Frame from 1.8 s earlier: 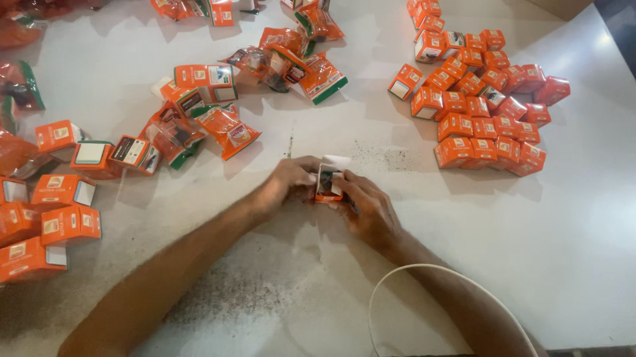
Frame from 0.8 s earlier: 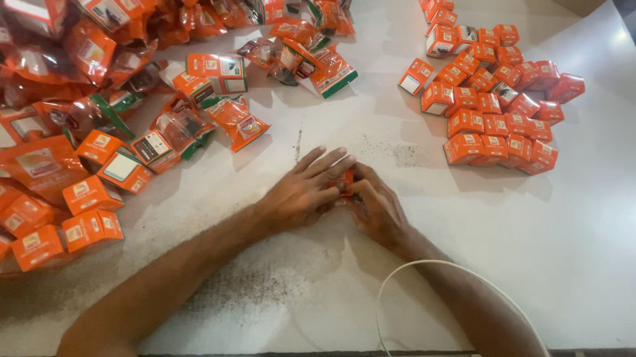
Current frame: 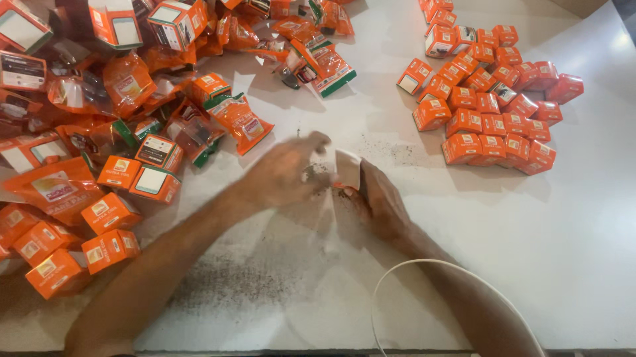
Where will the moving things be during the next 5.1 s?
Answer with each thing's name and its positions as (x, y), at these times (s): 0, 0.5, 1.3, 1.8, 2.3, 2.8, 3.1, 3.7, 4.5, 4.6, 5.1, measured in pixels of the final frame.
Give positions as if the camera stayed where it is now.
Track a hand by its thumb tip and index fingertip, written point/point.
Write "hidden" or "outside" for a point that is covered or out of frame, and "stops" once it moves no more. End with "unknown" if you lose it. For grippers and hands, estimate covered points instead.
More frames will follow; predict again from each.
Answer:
small orange carton: (344, 174) (339, 179) (337, 176) (335, 178) (335, 183) (341, 187) (371, 153) (405, 93) stops
small orange carton: (177, 24) (177, 24) (177, 24) (177, 24) (177, 24) (177, 24) (177, 24) (351, 180) (341, 183) (343, 178) (332, 178)
orange and green plastic packet: (240, 121) (317, 160) (336, 179) (331, 177) hidden hidden hidden hidden hidden hidden hidden
orange and green plastic packet: (194, 132) (194, 132) (194, 132) (194, 132) (194, 132) (194, 132) (194, 132) (194, 132) (344, 191) (346, 191) (334, 184)
left hand: (317, 176)/(321, 136) (299, 170)/(317, 148) (332, 182)/(325, 151) (328, 184)/(338, 167) (334, 178)/(338, 163) (330, 199)/(335, 189) (314, 155)/(314, 131) (312, 173)/(322, 146) (328, 193)/(338, 185) (332, 196)/(342, 181) (331, 180)/(335, 168)
right hand: (346, 189)/(357, 158) (338, 202)/(350, 178) (335, 203)/(344, 172) (337, 201)/(338, 169) (336, 201)/(345, 186) (336, 200)/(351, 176) (360, 172)/(373, 146) (339, 198)/(359, 154) (343, 206)/(347, 158) stops

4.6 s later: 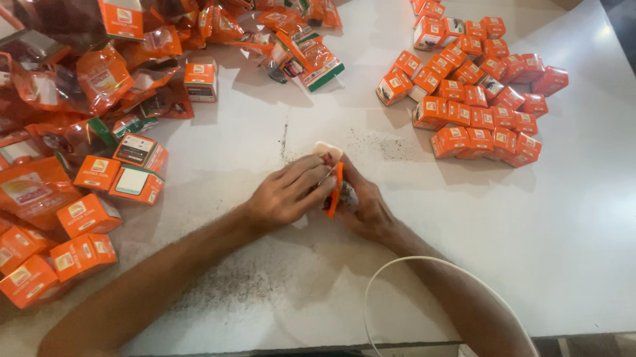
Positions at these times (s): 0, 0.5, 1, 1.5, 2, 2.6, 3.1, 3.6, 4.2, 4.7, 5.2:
small orange carton: (332, 174) (321, 173) (316, 175) (315, 175) (322, 178) (322, 179) (329, 187) (325, 180) (368, 141) (410, 99) (410, 99)
small orange carton: (201, 80) (201, 80) (201, 80) (201, 80) (201, 80) (201, 80) (201, 80) (201, 80) (201, 80) (367, 146) (335, 167)
orange and green plastic packet: (336, 187) (324, 179) (314, 178) hidden hidden hidden hidden hidden hidden hidden hidden
orange and green plastic packet: (284, 59) (284, 59) (284, 59) (284, 59) (284, 59) (284, 59) (284, 59) (284, 59) (284, 59) (284, 59) (303, 137)
left hand: (322, 192)/(331, 176) (321, 176)/(324, 163) (313, 169)/(309, 167) (316, 173)/(314, 160) (317, 188)/(315, 180) (317, 190)/(319, 178) (315, 199)/(326, 186) (322, 192)/(325, 180) (269, 146)/(279, 107) (323, 145)/(353, 110) (303, 153)/(302, 132)
right hand: (332, 204)/(338, 153) (329, 205)/(340, 154) (323, 198)/(323, 167) (325, 196)/(328, 176) (328, 195)/(339, 170) (327, 194)/(327, 173) (328, 194)/(333, 182) (332, 189)/(332, 175) (361, 164)/(370, 137) (349, 169)/(365, 138) (328, 189)/(340, 162)

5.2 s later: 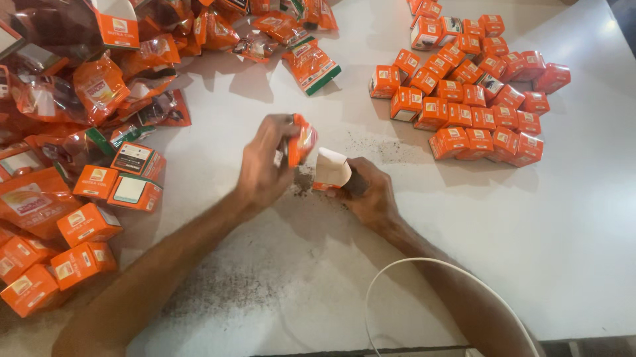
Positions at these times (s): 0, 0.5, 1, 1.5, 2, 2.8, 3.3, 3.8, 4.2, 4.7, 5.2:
small orange carton: (331, 172) (325, 177) (319, 179) (318, 178) (329, 179) (400, 117) stops
small orange carton: hidden hidden hidden hidden hidden (167, 58) (337, 176) (336, 179) (326, 177) (320, 178) (320, 180)
orange and green plastic packet: (301, 141) (328, 183) (317, 180) hidden hidden hidden hidden hidden hidden hidden hidden
orange and green plastic packet: (312, 65) (312, 65) (312, 65) (312, 65) (312, 65) (312, 65) (316, 67) (329, 187) (324, 181) (318, 181) (318, 183)
left hand: (303, 156)/(300, 136) (325, 187)/(325, 177) (317, 170)/(313, 165) (315, 172)/(316, 164) (323, 186)/(328, 178) (175, 85)/(167, 55) (318, 76)/(333, 57) (316, 182)/(315, 177) (321, 188)/(325, 173) (317, 170)/(315, 167) (310, 168)/(316, 168)
right hand: (329, 192)/(340, 165) (322, 201)/(328, 170) (325, 200)/(328, 169) (321, 198)/(326, 175) (328, 194)/(347, 167) (327, 189)/(347, 144) (330, 190)/(342, 156) (326, 197)/(333, 171) (323, 198)/(331, 172) stops

